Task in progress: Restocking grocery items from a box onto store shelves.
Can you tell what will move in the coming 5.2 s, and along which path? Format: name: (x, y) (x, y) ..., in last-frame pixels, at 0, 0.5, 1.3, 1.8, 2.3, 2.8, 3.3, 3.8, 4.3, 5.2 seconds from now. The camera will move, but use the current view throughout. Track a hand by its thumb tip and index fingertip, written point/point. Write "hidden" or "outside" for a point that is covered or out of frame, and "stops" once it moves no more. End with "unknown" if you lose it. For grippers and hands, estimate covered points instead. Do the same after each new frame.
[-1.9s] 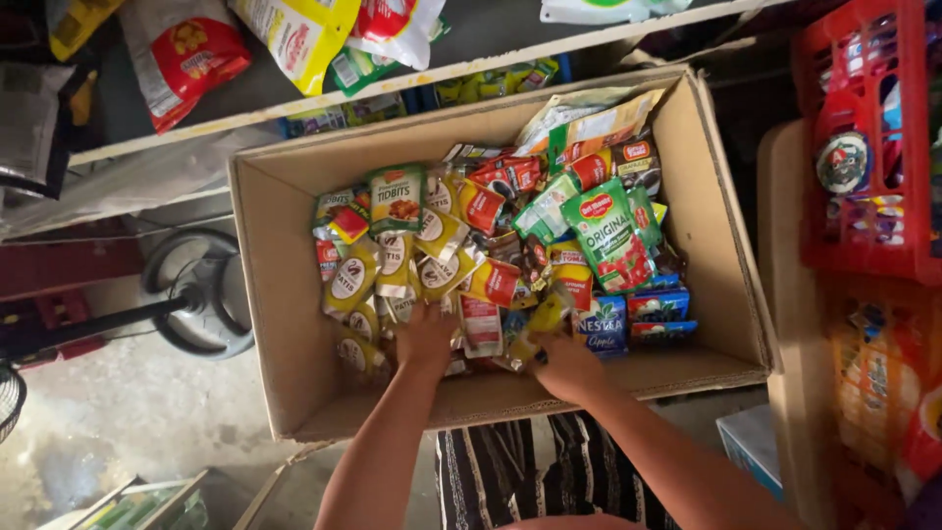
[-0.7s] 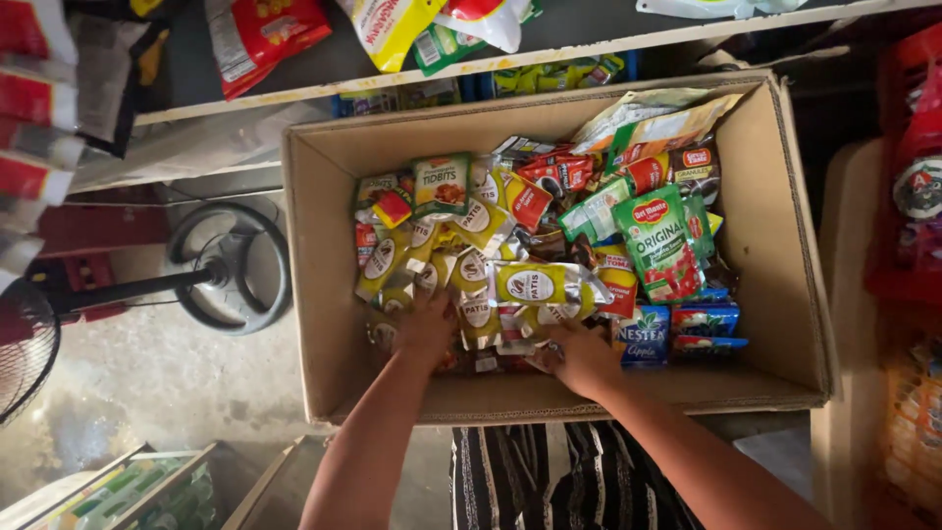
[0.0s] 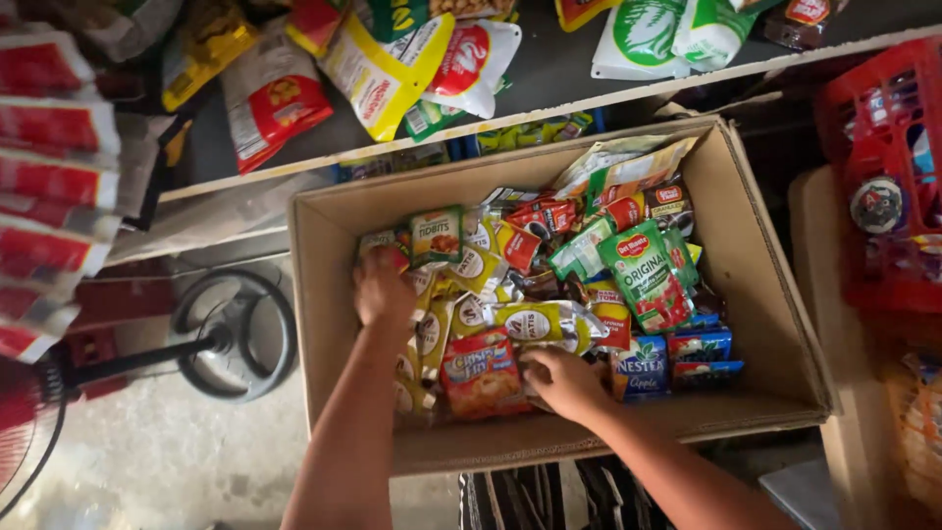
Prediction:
red and yellow Datu Puti pouch: (391, 259) (510, 268) (524, 383) outside hidden hidden hidden hidden hidden hidden
green Tidbits pouch: (434, 236) (471, 238) (446, 289) stops
red Crispy Fry packet: (481, 375) (472, 411) stops
left hand: (408, 277)/(391, 256) (507, 338)/(493, 321) (502, 391)/(463, 347) unknown
right hand: (526, 371)/(522, 357) (516, 358)/(513, 345) (525, 349)/(508, 335) unknown

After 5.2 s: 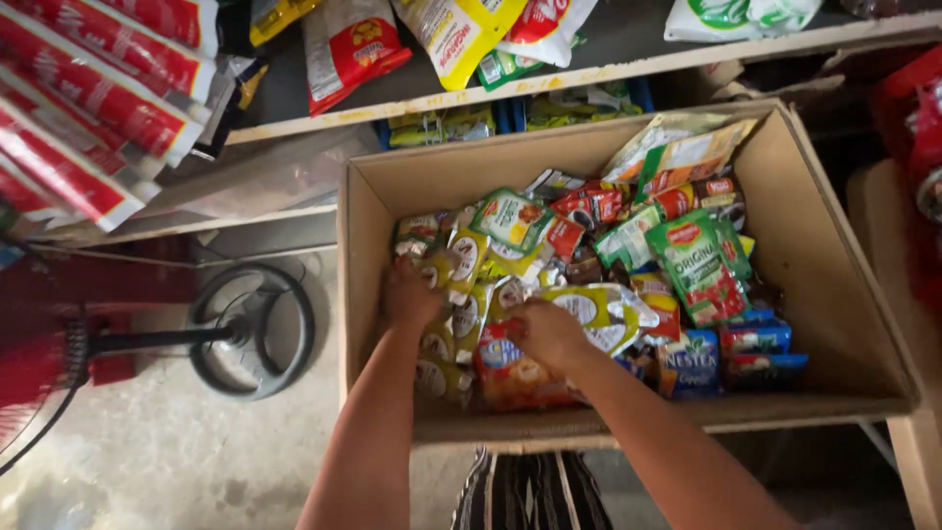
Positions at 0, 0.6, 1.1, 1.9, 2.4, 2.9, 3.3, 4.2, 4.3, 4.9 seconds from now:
red and yellow Datu Puti pouch with blue corner: hidden hidden hidden (485, 312) (456, 358) hidden hidden hidden hidden hidden
yellow Patis sachet strip: (430, 277) (412, 312) (417, 292) (417, 292) hidden hidden hidden hidden hidden hidden
small pale green sachet: hidden hidden (521, 331) (543, 279) hidden hidden hidden hidden hidden hidden
left hand: (438, 289)/(405, 255) (470, 284)/(468, 276) (497, 297)/(493, 292) (469, 335)/(473, 317) (372, 425)/(320, 353) unknown
right hand: (507, 336)/(504, 318) (522, 311)/(517, 288) (525, 296)/(522, 272) (526, 286)/(509, 294) (503, 270)/(474, 275) unknown

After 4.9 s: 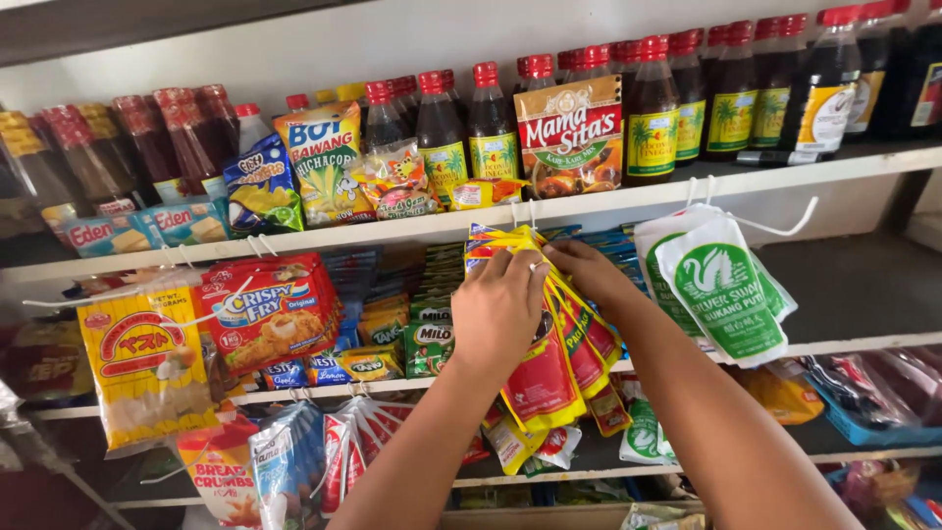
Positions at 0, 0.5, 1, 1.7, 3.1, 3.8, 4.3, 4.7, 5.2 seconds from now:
red and yellow Datu Puti pouch with blue corner: (537, 358) (538, 352) (541, 358) (505, 415) (435, 499) (442, 500) (457, 487) (449, 480) (459, 499)
bunch of red and yellow pouches on a wire hook: (567, 327) (567, 319) (563, 325) (541, 363) (470, 469) (472, 472) (480, 460) (473, 448) (473, 448)
left hand: (543, 268)/(536, 262) (530, 267)/(534, 250) (533, 259)/(538, 246) (510, 307)/(525, 287) (443, 440)/(447, 425) (448, 455)/(450, 433) (457, 456)/(457, 434) (465, 477)/(452, 458) outside
right hand: (550, 253)/(542, 251) (534, 241)/(527, 255) (531, 248)/(527, 257) (520, 251)/(519, 265) (469, 402)/(467, 410) (468, 405)/(465, 415) (481, 401)/(483, 393) (552, 471)/(548, 469) outside

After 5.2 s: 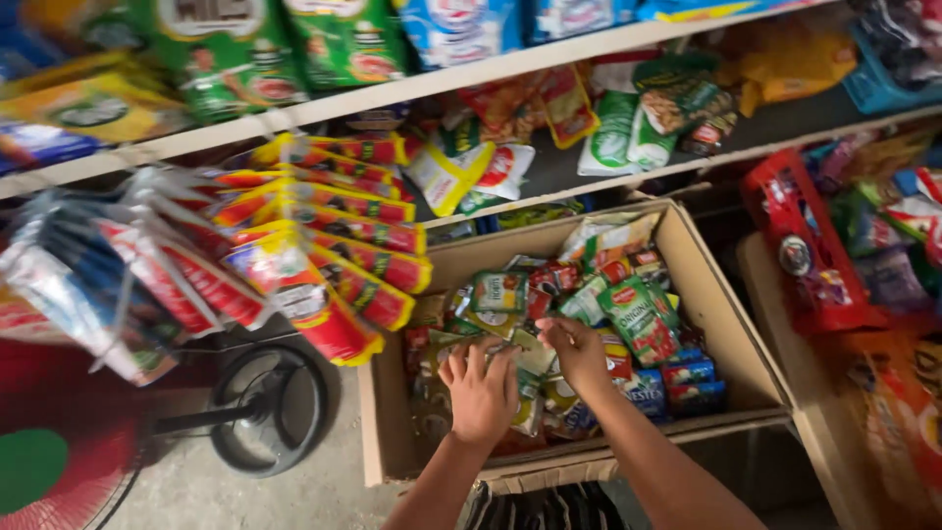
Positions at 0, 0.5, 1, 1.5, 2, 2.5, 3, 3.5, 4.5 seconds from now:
blue and yellow Nestea Lemon sachet: hidden (587, 414) (587, 414) (587, 414) (587, 414) (587, 414) (587, 414) (590, 413) (582, 365)
green Del Monte Original sauce pouch: (639, 319) (639, 319) (639, 319) (633, 319) (625, 321) (645, 331) (624, 328) (616, 329) (616, 329)
yellow Patis sachet strip: hidden (574, 371) (578, 371) (568, 369) (568, 369) (567, 367) (497, 347) stops
small pale green sachet: (533, 353) (533, 353) (541, 357) (541, 336) (523, 330) (557, 314) stops
left hand: (508, 369)/(514, 348) (539, 396)/(526, 366) (544, 390)/(511, 367) (535, 365)/(507, 357) (497, 363)/(469, 354) (585, 405)/(591, 348) (481, 331)/(443, 311) (569, 411)/(580, 400) (558, 382)/(554, 364)
right hand: (550, 325)/(542, 322) (595, 386)/(597, 381) (601, 388)/(602, 373) (640, 360)/(663, 322) (622, 364)/(635, 349) (644, 350)/(651, 342) (627, 369)/(633, 345) (608, 440)/(596, 416) (615, 365)/(603, 356)

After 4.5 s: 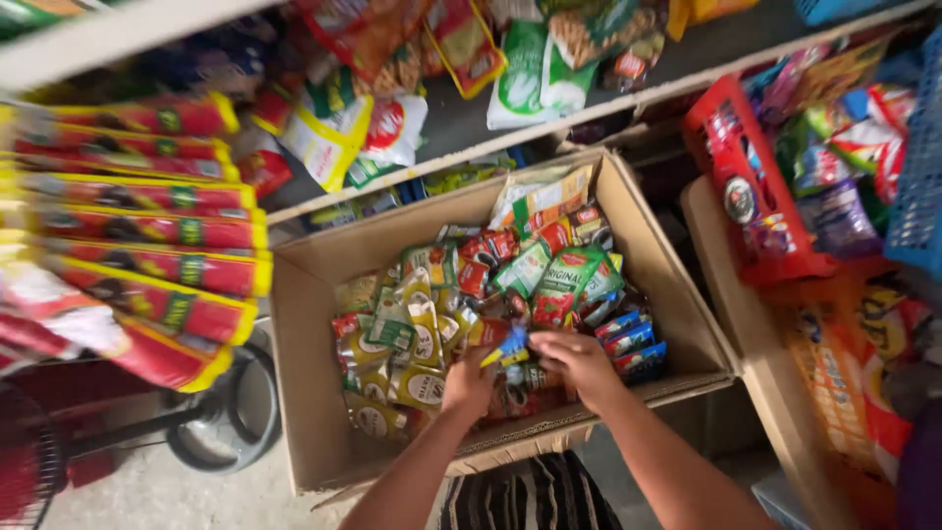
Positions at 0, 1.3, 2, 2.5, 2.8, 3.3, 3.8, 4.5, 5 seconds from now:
blue and yellow Nestea Lemon sachet: (509, 347) (329, 238) outside outside outside outside outside outside outside
left hand: (491, 365)/(490, 345) (297, 218)/(297, 200) outside outside outside outside outside (302, 16)/outside (281, 7)/outside
right hand: (546, 344)/(535, 335) (404, 228)/(404, 163) outside outside (380, 48)/outside (378, 14)/outside (390, 22)/outside (400, 53)/outside (399, 54)/outside

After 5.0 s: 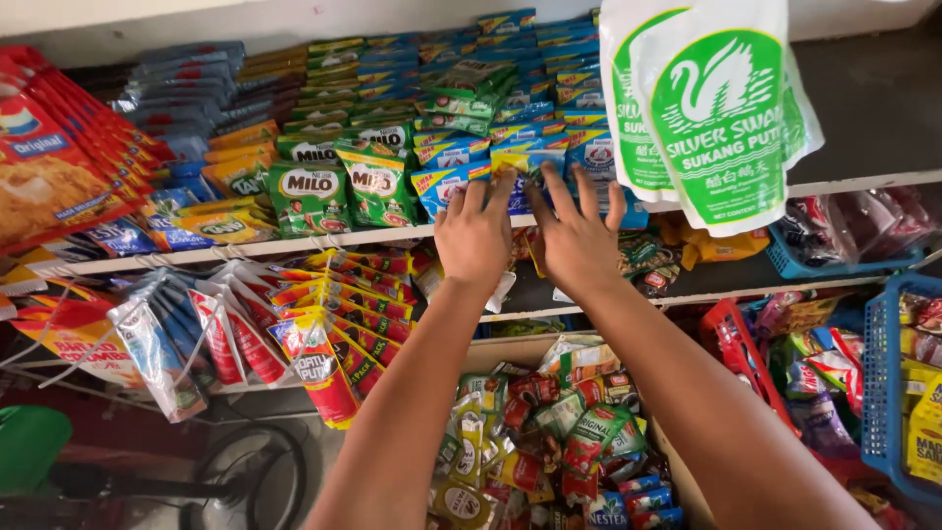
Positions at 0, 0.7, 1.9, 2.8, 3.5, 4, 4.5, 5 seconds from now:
blue Nestea Apple sachet: (606, 511) (606, 511) (617, 509) (568, 456) (589, 478) (575, 470) (542, 438) (511, 401)
bunch of blue Nestea Apple sachets: (648, 501) (648, 501) (648, 501) (648, 501) (661, 472) (630, 490) (570, 473) (531, 418)
left hand: (500, 206)/(510, 169) (530, 277)/(534, 265) (569, 516)/(569, 504) (558, 445)/(555, 440) (585, 481)/(569, 471) (570, 476)/(562, 467) (529, 451)/(530, 435) (515, 422)/(507, 375)
right hand: (543, 230)/(529, 190) (561, 299)/(551, 281) (630, 495)/(623, 492) (588, 447)/(586, 440) (666, 503)/(640, 454) (641, 500)/(641, 467) (575, 473)/(568, 419) (526, 395)/(549, 315)

